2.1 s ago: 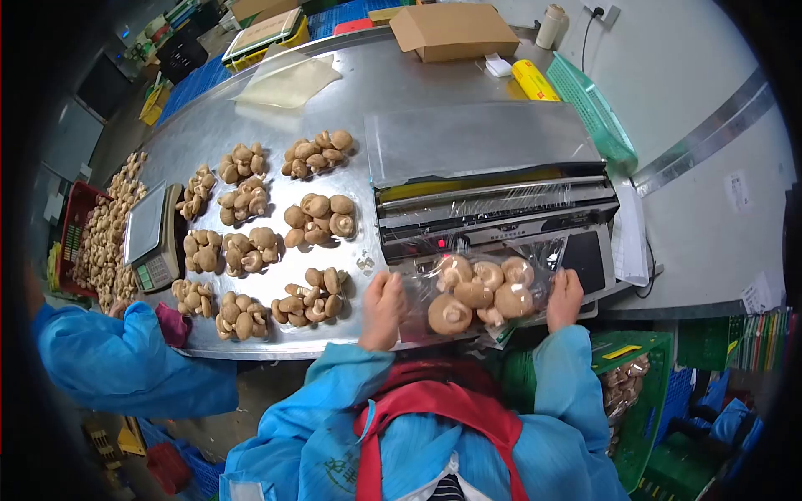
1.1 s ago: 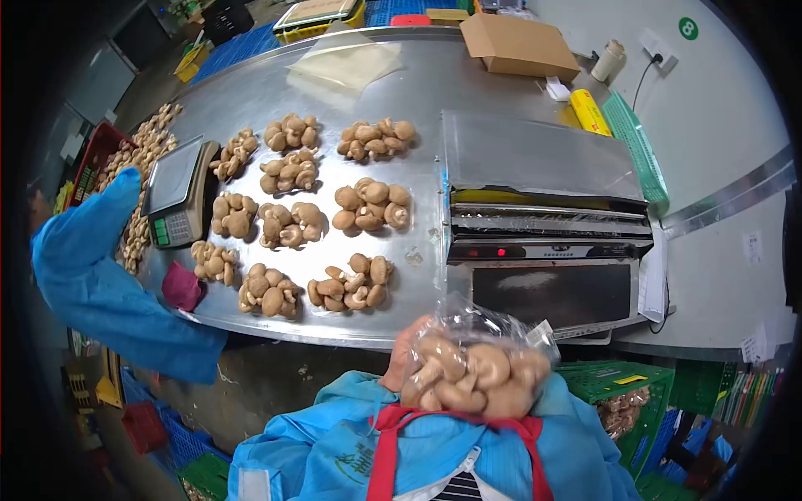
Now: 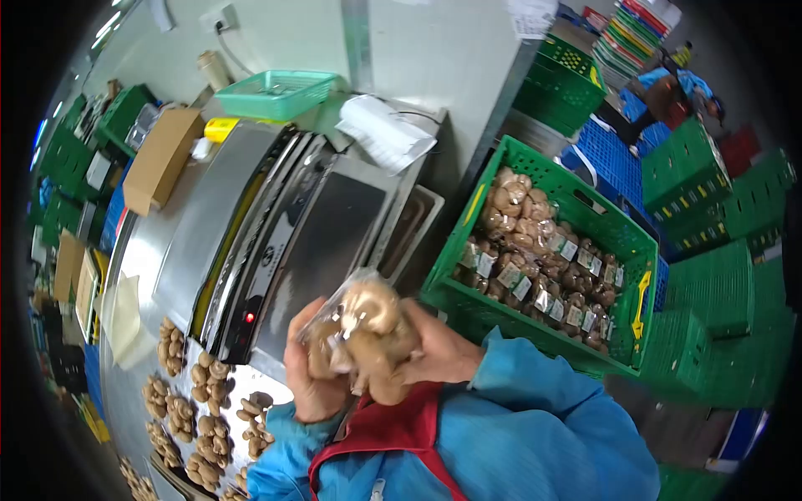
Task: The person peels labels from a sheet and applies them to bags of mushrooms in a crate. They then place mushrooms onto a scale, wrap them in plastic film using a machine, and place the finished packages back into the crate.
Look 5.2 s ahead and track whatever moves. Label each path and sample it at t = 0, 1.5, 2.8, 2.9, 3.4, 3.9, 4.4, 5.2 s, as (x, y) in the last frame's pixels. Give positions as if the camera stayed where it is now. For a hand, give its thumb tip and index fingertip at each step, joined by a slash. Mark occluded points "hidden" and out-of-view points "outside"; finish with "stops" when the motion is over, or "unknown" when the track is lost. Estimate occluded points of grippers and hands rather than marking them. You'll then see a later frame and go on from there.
clear tray of mushrooms: (361, 336) (630, 280) hidden hidden hidden hidden hidden hidden
clear tray of mushrooms: (257, 423) hidden (252, 431) (256, 429) (254, 432) (156, 357) (178, 245) (172, 239)
left hand: (281, 341)/(317, 304) (553, 386)/(558, 380) (242, 455)/(241, 452) unknown
right hand: (390, 382)/(382, 315) (620, 395)/(615, 393) (247, 394)/(242, 384) (247, 396)/(243, 388) (257, 408)/(251, 398) (161, 312)/(160, 296) (203, 185)/(207, 188) (232, 170)/(230, 171)

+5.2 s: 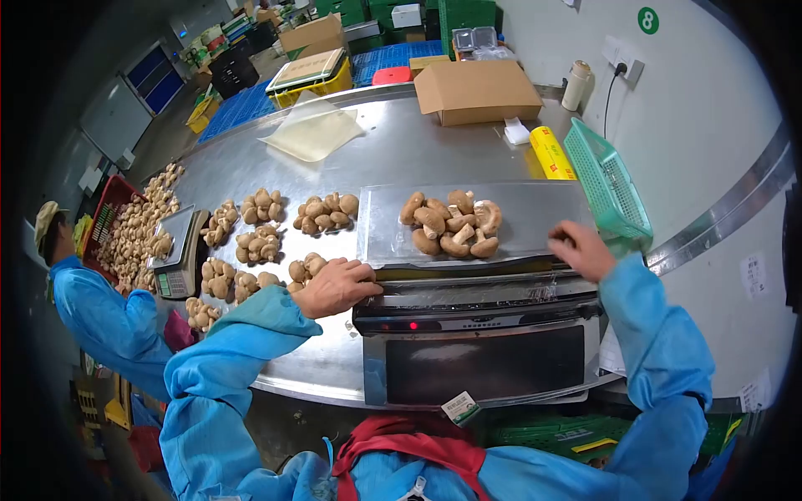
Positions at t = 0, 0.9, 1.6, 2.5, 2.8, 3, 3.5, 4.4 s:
clear tray of mushrooms: (451, 225) (451, 225) (451, 225) (464, 245) (471, 317) (470, 369) (449, 367) (353, 458)
clear plastic wrapping film: (476, 293) (462, 294) (460, 282) (455, 242) (456, 301) (459, 336) (433, 343) (431, 321)
left hand: (366, 295)/(381, 289) (347, 292)/(372, 288) (359, 277)/(359, 277) (405, 227)/(414, 212) (400, 291)/(414, 303) (401, 352)/(413, 358) (386, 351)/(384, 359) (315, 425)/(342, 425)
right hand: (552, 248)/(548, 242) (574, 277)/(552, 274) (580, 268)/(579, 273) (511, 229)/(504, 216) (532, 284)/(517, 294) (524, 346)/(509, 352) (520, 351)/(511, 366) (383, 449)/(381, 437)

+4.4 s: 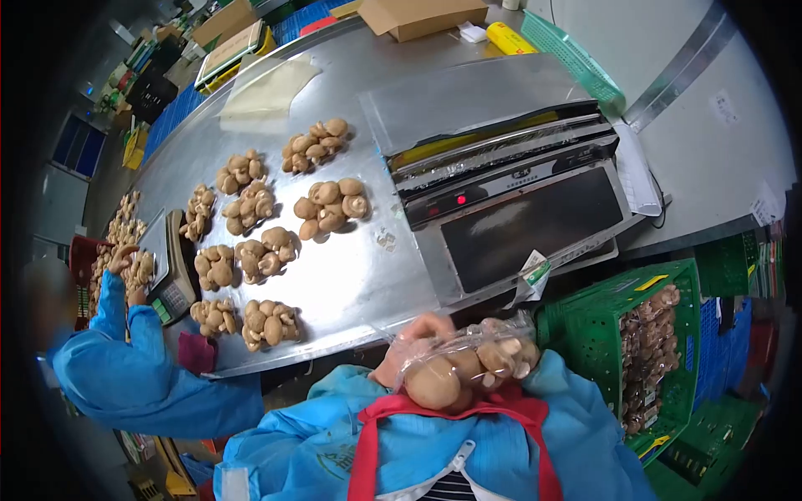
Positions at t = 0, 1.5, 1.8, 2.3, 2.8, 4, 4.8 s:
clear tray of mushrooms: (466, 366) (656, 393) hidden hidden hidden hidden hidden
clear tray of mushrooms: hidden hidden hidden (315, 290) (335, 278) (466, 99) (466, 99)
left hand: (419, 338)/(445, 326) (610, 323)/(605, 317) (571, 312)/(568, 305) (294, 348)/(297, 340) (301, 275)/(294, 274) (407, 91)/(404, 100) (416, 174)/(429, 169)
right hand: (482, 347)/(474, 336) (661, 392)/(662, 397) (685, 384)/(687, 381) (417, 296)/(409, 285) (357, 266)/(370, 241) (532, 87)/(524, 72) (561, 107)/(561, 107)

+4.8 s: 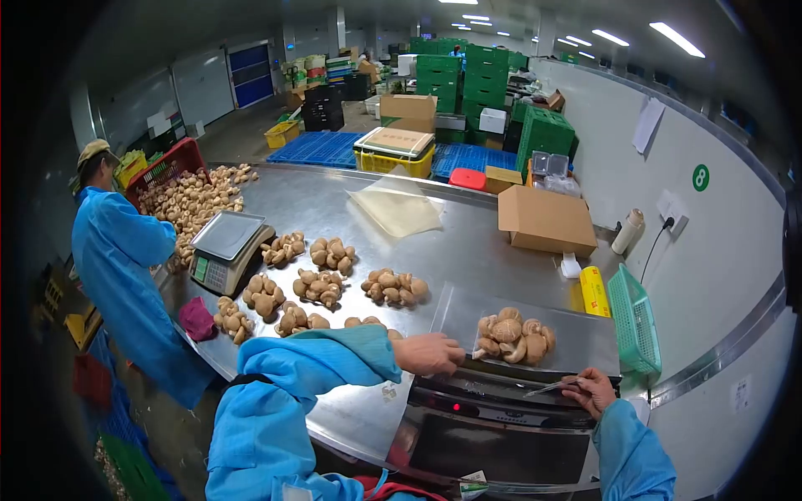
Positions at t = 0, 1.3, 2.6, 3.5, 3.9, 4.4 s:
clear tray of mushrooms: (514, 337) (515, 339) (468, 439) (393, 453) (335, 483) outside
clear plastic wrapping film: (514, 386) (512, 334) (488, 409) (479, 389) (479, 389) hidden
left hand: (438, 371)/(449, 373) (484, 318)/(493, 308) (428, 416)/(420, 422) (377, 429)/(400, 436) (322, 483)/(357, 500) (348, 450)/(381, 463)
right hand: (579, 378)/(580, 377) (556, 341)/(553, 329) (533, 440)/(525, 449) (443, 462)/(430, 454) (435, 483)/(440, 464) outside

